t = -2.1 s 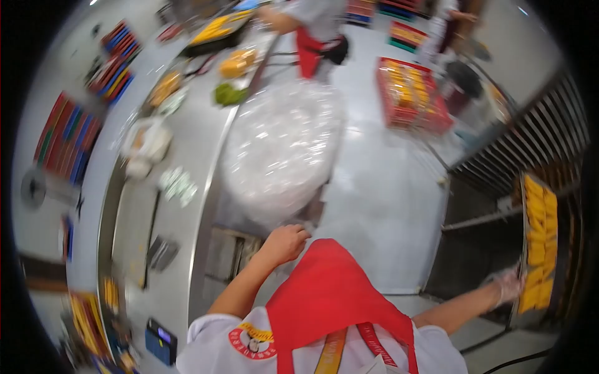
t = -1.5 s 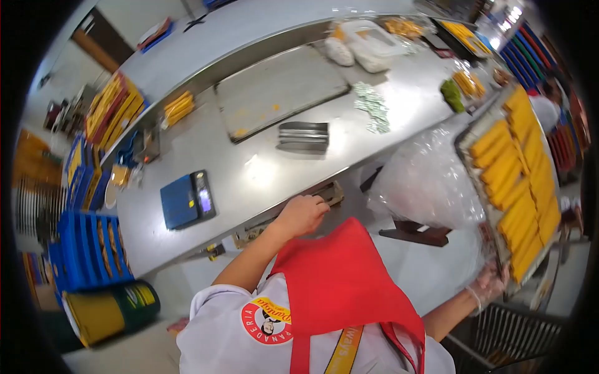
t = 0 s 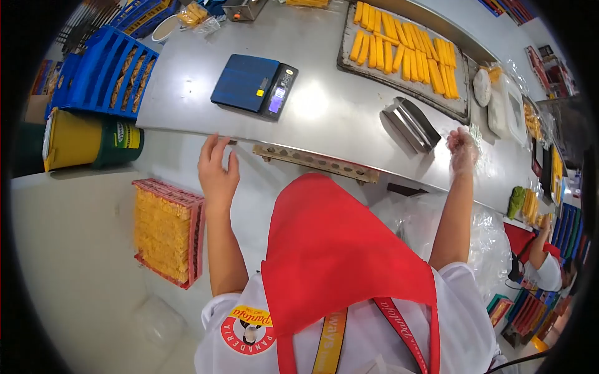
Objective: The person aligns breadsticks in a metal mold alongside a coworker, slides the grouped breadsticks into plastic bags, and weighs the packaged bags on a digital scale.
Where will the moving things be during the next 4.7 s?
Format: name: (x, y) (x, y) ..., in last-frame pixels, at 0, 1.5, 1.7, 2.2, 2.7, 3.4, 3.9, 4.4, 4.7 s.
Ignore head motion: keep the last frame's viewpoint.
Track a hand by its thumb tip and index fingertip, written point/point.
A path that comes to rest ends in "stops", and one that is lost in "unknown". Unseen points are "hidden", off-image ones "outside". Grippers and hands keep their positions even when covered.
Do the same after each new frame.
scoop-shaped metal mold: (413, 124) (413, 124) (413, 124) (409, 124) (369, 122) (366, 120) (363, 115) (364, 103) (377, 109)
blue digital scale: (254, 85) (254, 85) (254, 85) (254, 85) (254, 85) (247, 67) (243, 56) (247, 53) (247, 53)
left hand: (232, 153)/(227, 138) (285, 185)/(284, 161) (291, 183)/(291, 160) (326, 183)/(318, 153) (368, 140)/(360, 96) unknown
right hand: (461, 129)/(456, 130) (448, 143)/(445, 139) (448, 142)/(446, 139) (429, 139)/(426, 133) (384, 115)/(389, 124) (374, 115)/(379, 119) (370, 112)/(373, 115) (453, 96)/(463, 92) (453, 95)/(462, 88)

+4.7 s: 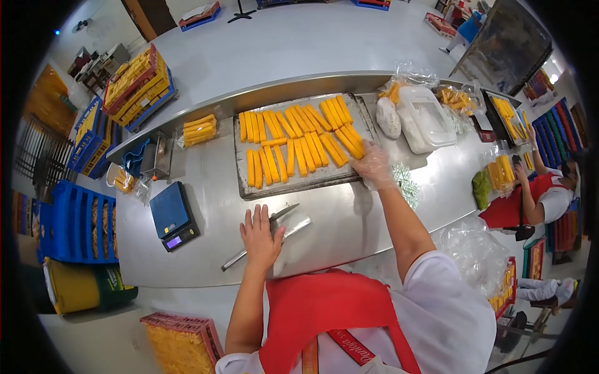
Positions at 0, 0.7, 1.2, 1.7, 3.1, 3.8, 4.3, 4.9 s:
bunch of yellow breadsticks: (351, 141) (304, 222) (299, 224) stops
bunch of yellow breadsticks: (333, 149) (333, 149) (327, 143) (330, 147) (327, 191) (316, 215) (309, 224) (302, 223)
left hand: (283, 228)/(264, 206) (292, 228)/(276, 204) unknown
right hand: (355, 157)/(363, 142) (312, 209)/(326, 222) (322, 159)/(329, 155) (329, 165)/(336, 164) (344, 205)/(342, 186) (335, 198)/(332, 199) (331, 215)/(330, 212) (330, 210)/(331, 199)

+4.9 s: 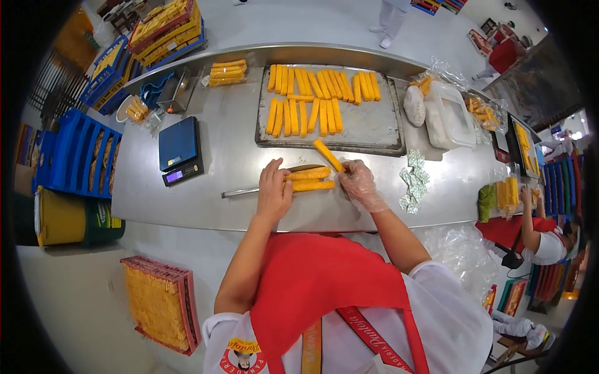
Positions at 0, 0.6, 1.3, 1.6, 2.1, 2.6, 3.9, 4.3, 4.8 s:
bunch of yellow breadsticks: (330, 117) (330, 117) (330, 117) (330, 117) (329, 110) (341, 129) (347, 168) (350, 154) (360, 149)
left hand: (289, 182)/(287, 173) (291, 183)/(291, 174) (292, 181)/(289, 167) (302, 186)/(282, 157) (303, 192)/(280, 164) (301, 191)/(280, 161) (302, 187)/(287, 158) (301, 188)/(291, 171) (300, 189)/(291, 176)
right hand: (342, 175)/(345, 165) (357, 169)/(353, 165) (339, 166)/(345, 157) (338, 170)/(341, 154) (325, 119)/(340, 111) (344, 147)/(352, 126) (355, 174)/(359, 160) (340, 164)/(337, 158) (329, 163)/(342, 162)

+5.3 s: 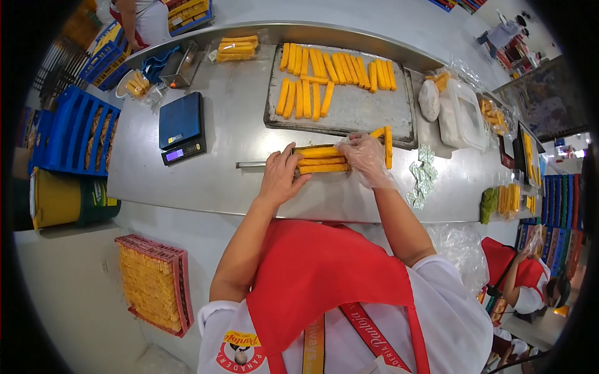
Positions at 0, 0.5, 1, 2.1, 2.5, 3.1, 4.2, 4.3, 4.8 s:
scoop-shaped metal mold: (316, 159) (316, 158) (319, 160) (319, 161) (320, 163) (320, 165) (342, 160) stops
bunch of yellow breadsticks: (376, 139) (380, 140) (370, 152) (363, 158) (338, 161) (342, 156) stops
left hand: (310, 176)/(300, 156) (310, 177)/(302, 153) (310, 177)/(301, 150) (309, 178)/(302, 150) (310, 180)/(305, 153) (309, 181)/(305, 159) (328, 173)/(324, 141) (329, 171)/(325, 139) (355, 199)/(354, 165)
right hand: (340, 146)/(350, 145) (341, 146)/(349, 146) (384, 161)/(390, 157) (379, 163)/(375, 151) (358, 170)/(353, 156) (381, 154)/(381, 144) (420, 156)/(428, 155) (423, 154)/(429, 150) (431, 155)/(433, 153)

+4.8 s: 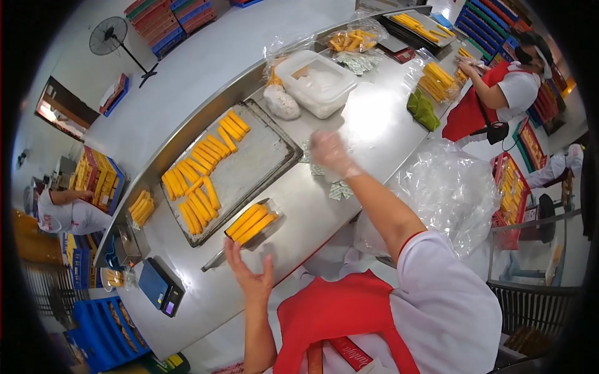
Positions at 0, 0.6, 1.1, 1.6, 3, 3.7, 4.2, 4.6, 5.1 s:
scoop-shaped metal mold: (255, 225) (255, 225) (255, 225) (255, 225) (255, 225) (255, 225) (255, 225) (256, 223) (247, 281)
bunch of yellow breadsticks: (250, 223) (250, 223) (250, 223) (250, 223) (250, 223) (250, 223) (250, 223) (254, 220) (243, 281)
small clear plastic bag: hidden hidden hidden (481, 204) (192, 338) (180, 316) (168, 313) (180, 298) (193, 290)
small white-green desiccant packet: (313, 148) (348, 186) hidden hidden hidden hidden hidden hidden hidden
left hand: (269, 256)/(236, 242) (339, 225)/(332, 200) (426, 230)/(426, 227) (474, 210)/(470, 209) (193, 340)/(190, 340) (194, 321)/(177, 300) (174, 331)/(158, 313) (199, 305)/(188, 287) (214, 303)/(205, 277)
right hand: (313, 146)/(315, 142) (355, 198)/(354, 193) (485, 228)/(483, 225) (501, 204)/(499, 191) (181, 347)/(188, 332) (170, 336)/(173, 323) (216, 274)/(217, 277) (247, 232)/(241, 241) (268, 285)/(277, 289)

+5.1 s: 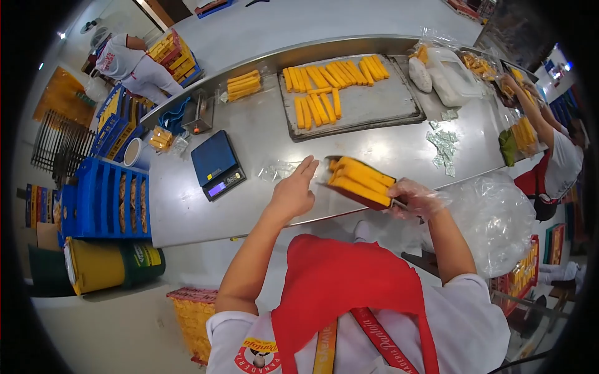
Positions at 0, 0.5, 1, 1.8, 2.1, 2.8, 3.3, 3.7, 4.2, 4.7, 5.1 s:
scoop-shaped metal mold: (360, 184) (363, 165) (352, 166) (364, 165) (376, 153) (381, 156) stops
bunch of yellow breadsticks: (361, 180) (362, 165) (350, 167) (303, 183) (280, 188) (209, 157) stops
small clear plastic bag: (283, 172) (301, 170) (315, 172) (307, 183) (290, 180) (212, 155) stops
left hand: (305, 193)/(311, 163) (346, 179)/(334, 153) (328, 181)/(323, 146) (343, 177)/(348, 145) (289, 184)/(282, 166) (257, 158)/(251, 145) (286, 198)/(284, 195) (293, 201)/(292, 200) (262, 190)/(260, 188) (255, 191)/(254, 190) (308, 180)/(306, 172)
right hand: (389, 192)/(388, 203) (376, 177)/(378, 157) (372, 176)/(354, 154) (375, 154)/(378, 145) (398, 145)/(397, 142) (422, 144)/(411, 142) (421, 142)/(415, 146) (423, 143)/(419, 146) (338, 114)/(341, 111) (375, 104)/(378, 108) (403, 110)/(407, 114)

